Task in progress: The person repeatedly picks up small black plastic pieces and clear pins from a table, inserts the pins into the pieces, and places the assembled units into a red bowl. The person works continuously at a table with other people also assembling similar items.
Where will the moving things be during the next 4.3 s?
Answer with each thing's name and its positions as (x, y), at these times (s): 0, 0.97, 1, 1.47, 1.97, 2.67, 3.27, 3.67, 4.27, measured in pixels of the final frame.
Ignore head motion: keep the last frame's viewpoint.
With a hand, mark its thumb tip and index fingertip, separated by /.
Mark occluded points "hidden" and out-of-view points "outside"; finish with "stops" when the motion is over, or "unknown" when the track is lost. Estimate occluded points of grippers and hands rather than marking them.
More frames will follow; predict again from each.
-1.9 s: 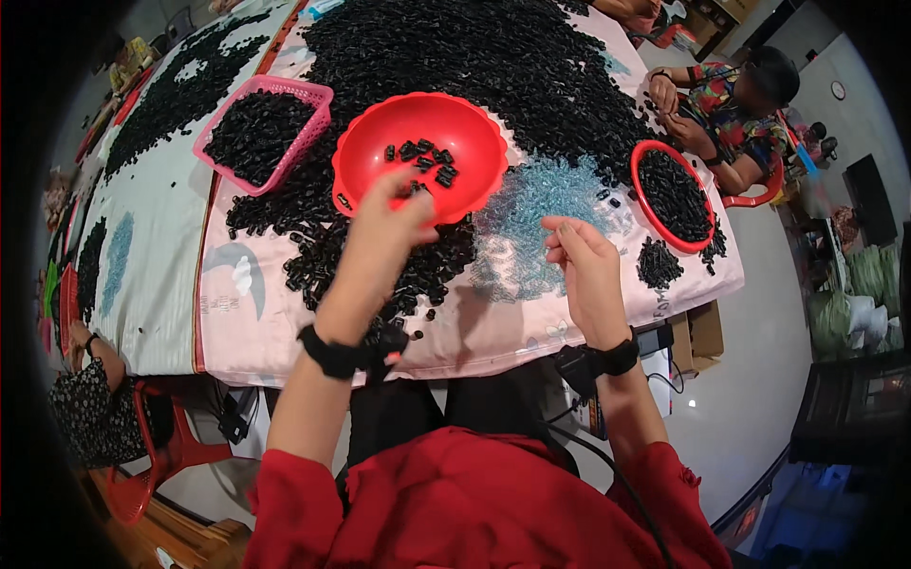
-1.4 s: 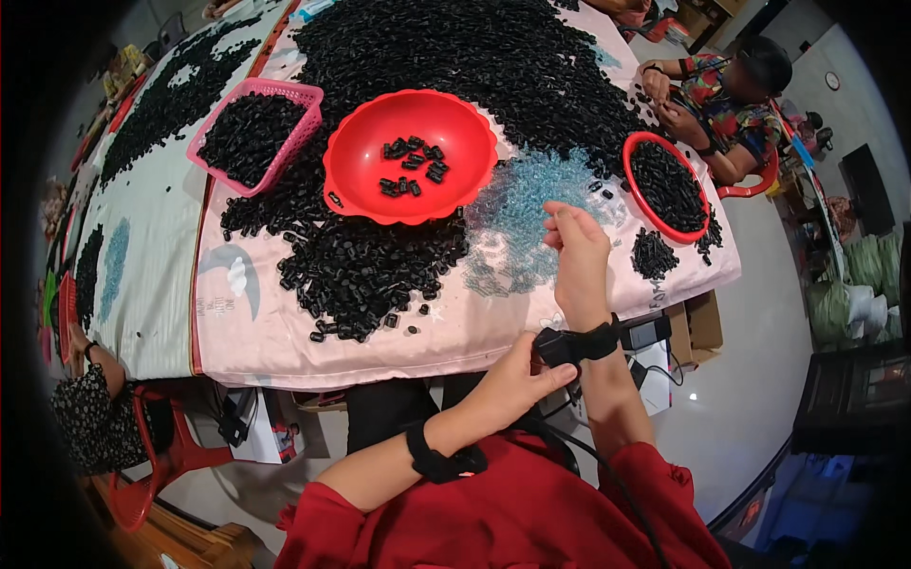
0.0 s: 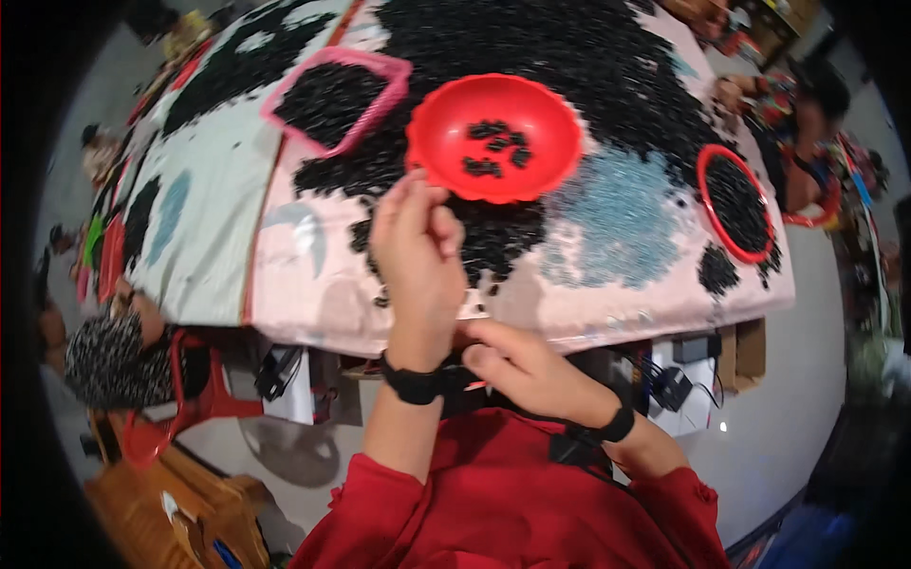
left hand: (412, 181)/(418, 170) (437, 213)/(440, 208) (441, 215)/(445, 210) (463, 232)/(469, 227) (490, 308)/(489, 301) (497, 311)/(495, 293) (520, 303)/(513, 291) (493, 306)/(488, 290) (529, 314)/(522, 301)
right hand: (463, 354)/(447, 336) (465, 355)/(447, 371) (473, 351)/(452, 366) (486, 365)/(470, 359) (534, 284)/(520, 265) (564, 268)/(561, 258) (568, 292)/(571, 283) stops

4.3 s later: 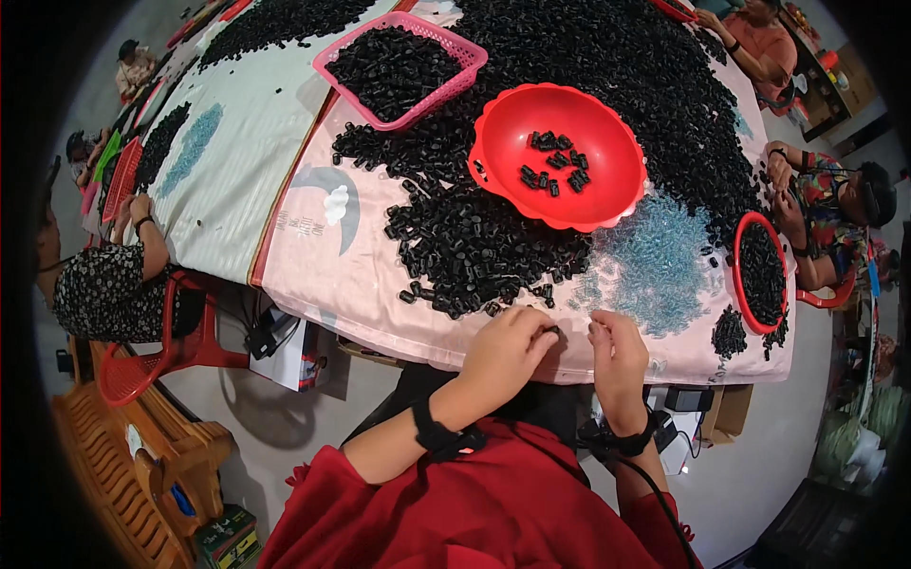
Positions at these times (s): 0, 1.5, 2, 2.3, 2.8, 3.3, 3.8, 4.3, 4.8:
black plastic piece: (551, 331) (541, 360) (543, 382) (541, 372) (537, 367) (532, 363) (547, 357) stops
small black plastic cap: hidden (528, 309) (528, 309) (542, 312) (541, 314) (551, 329) (563, 346) (554, 345) (563, 344)
left hand: (552, 340)/(547, 325) (539, 365)/(551, 357) (537, 385)/(553, 378) (533, 376)/(549, 369) (531, 371)/(546, 366) (529, 371)/(541, 361) (541, 363)/(554, 354) stops
right hand: (593, 327)/(595, 315) (551, 372)/(542, 349) (533, 318)/(535, 310) (550, 319)/(550, 313) (582, 321)/(577, 311) (541, 322)/(544, 316) (569, 343)/(569, 342) (551, 356)/(557, 343) (566, 347)/(567, 341)

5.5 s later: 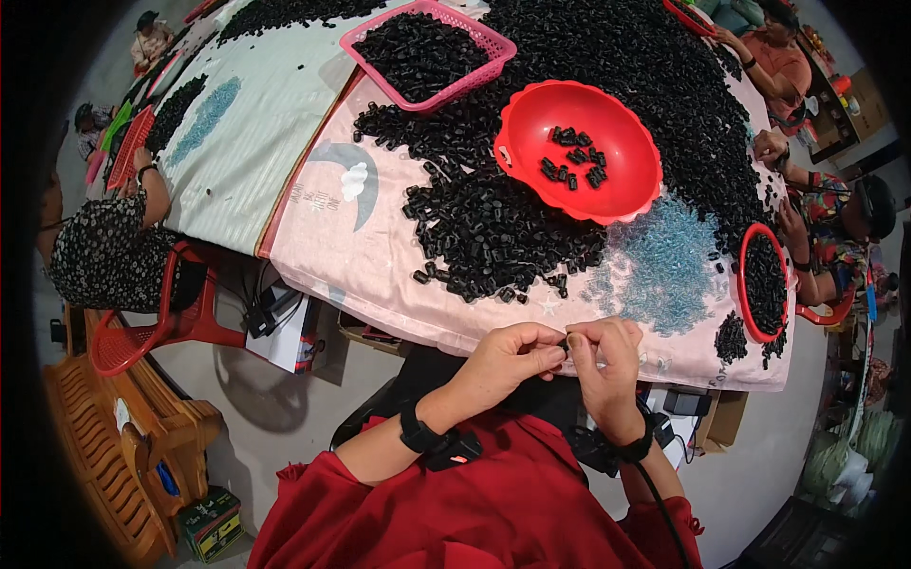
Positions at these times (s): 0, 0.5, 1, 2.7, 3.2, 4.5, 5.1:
black plastic piece: (564, 344) (562, 345) (564, 349) hidden (565, 361) (560, 371) (559, 372)
small black plastic cap: (571, 337) (565, 341) (566, 345) hidden (567, 357) (565, 364) hidden
left hand: (559, 353)/(568, 346) (552, 350)/(563, 350) (557, 353)/(565, 359) (556, 362)/(552, 383) (558, 360)/(563, 370) (555, 373)/(558, 378) (554, 372)/(554, 382)
right hand: (570, 338)/(573, 334) (561, 366)/(568, 333) (560, 370)/(567, 341) (548, 385)/(565, 376) (561, 378)/(567, 357) (570, 377)/(569, 365) (546, 388)/(564, 372)

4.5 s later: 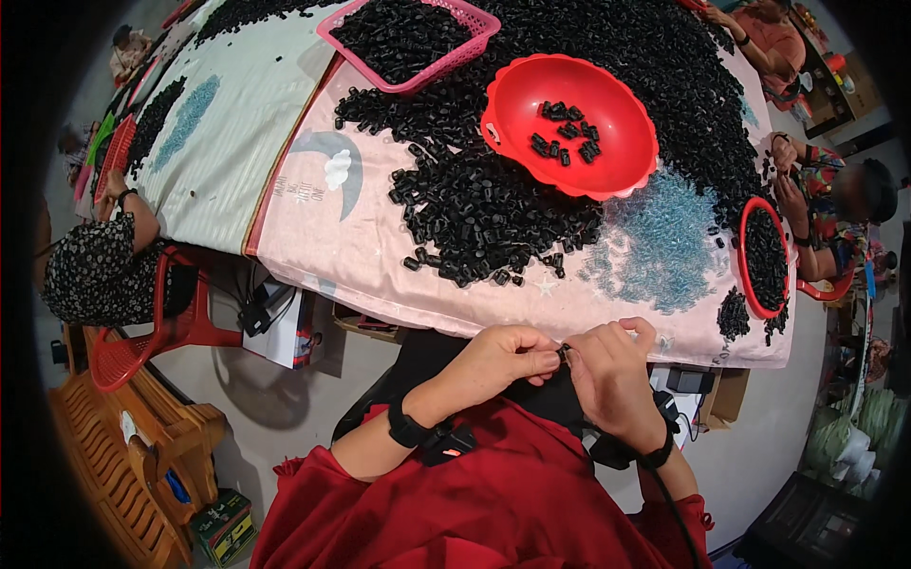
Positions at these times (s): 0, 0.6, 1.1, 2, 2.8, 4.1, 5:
black plastic piece: (561, 354) (559, 355) hidden hidden hidden (554, 328) (555, 332)
small black plastic cap: (565, 347) hidden hidden hidden (554, 282) (573, 322) (559, 327)
left hand: (556, 357)/(559, 361) (554, 355)/(555, 365) (554, 353)/(553, 363) (561, 358)/(559, 383) (543, 332)/(552, 342) (550, 332)/(564, 326) (549, 339)/(556, 331)
right hand: (571, 360)/(569, 348) (547, 373)/(564, 356) (547, 374)/(560, 365) (554, 375)/(567, 365) (553, 293)/(560, 283) (573, 329)/(570, 308) (566, 335)/(564, 319)

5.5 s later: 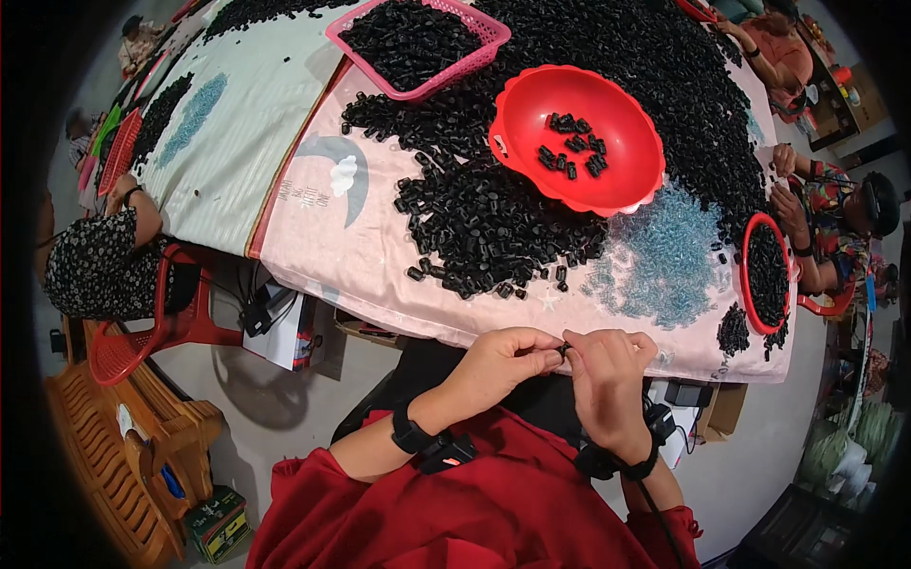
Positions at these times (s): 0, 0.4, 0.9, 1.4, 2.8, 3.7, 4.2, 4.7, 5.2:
left hand: (552, 356)/(561, 350) (557, 356)/(565, 355) (557, 352)/(561, 362) (553, 359)/(552, 381) (541, 294)/(541, 281) (536, 313)/(539, 304) (520, 330)/(520, 327) (513, 329)/(519, 322) (530, 332)/(527, 321)
right hand: (571, 359)/(568, 336) (558, 372)/(567, 340) (549, 374)/(564, 357) (542, 385)/(559, 384) (577, 290)/(574, 277) (566, 291)/(565, 281) (537, 275)/(544, 266) (557, 278)/(564, 275) (723, 326)/(729, 322)

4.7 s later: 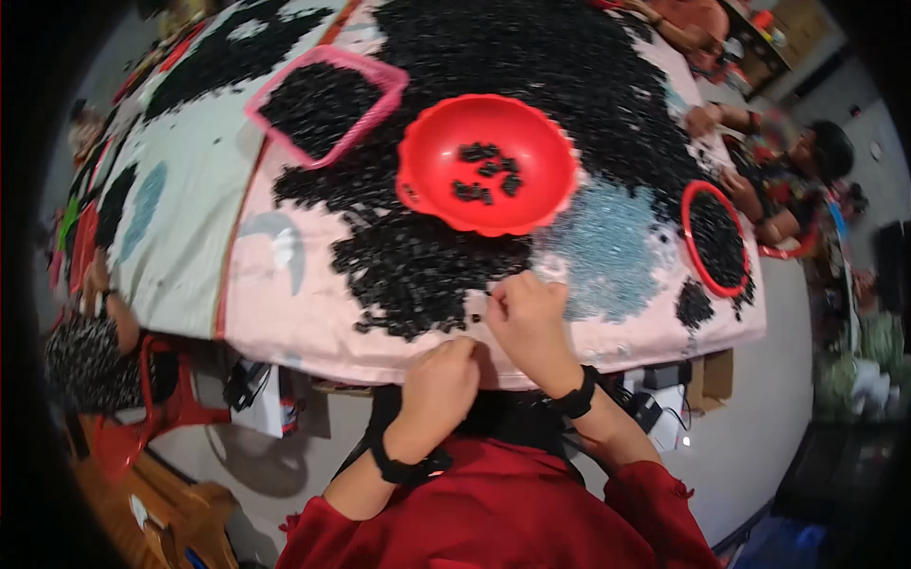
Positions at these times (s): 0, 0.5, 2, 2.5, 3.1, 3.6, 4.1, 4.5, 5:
left hand: (464, 359)/(469, 352) (481, 359)/(476, 348) (485, 363)/(482, 358) (491, 362)/(486, 358) (508, 367)/(507, 357) (505, 321)/(493, 313) (503, 322)/(488, 317) (520, 360)/(506, 358) (519, 313)/(500, 304)
right hand: (494, 302)/(499, 298) (680, 300)/(686, 295) (665, 272)/(659, 255) (629, 272)/(624, 257) (618, 290)/(613, 275) (596, 284)/(601, 280) (587, 288)/(588, 282) (574, 298)/(578, 295) (566, 310)/(569, 302)

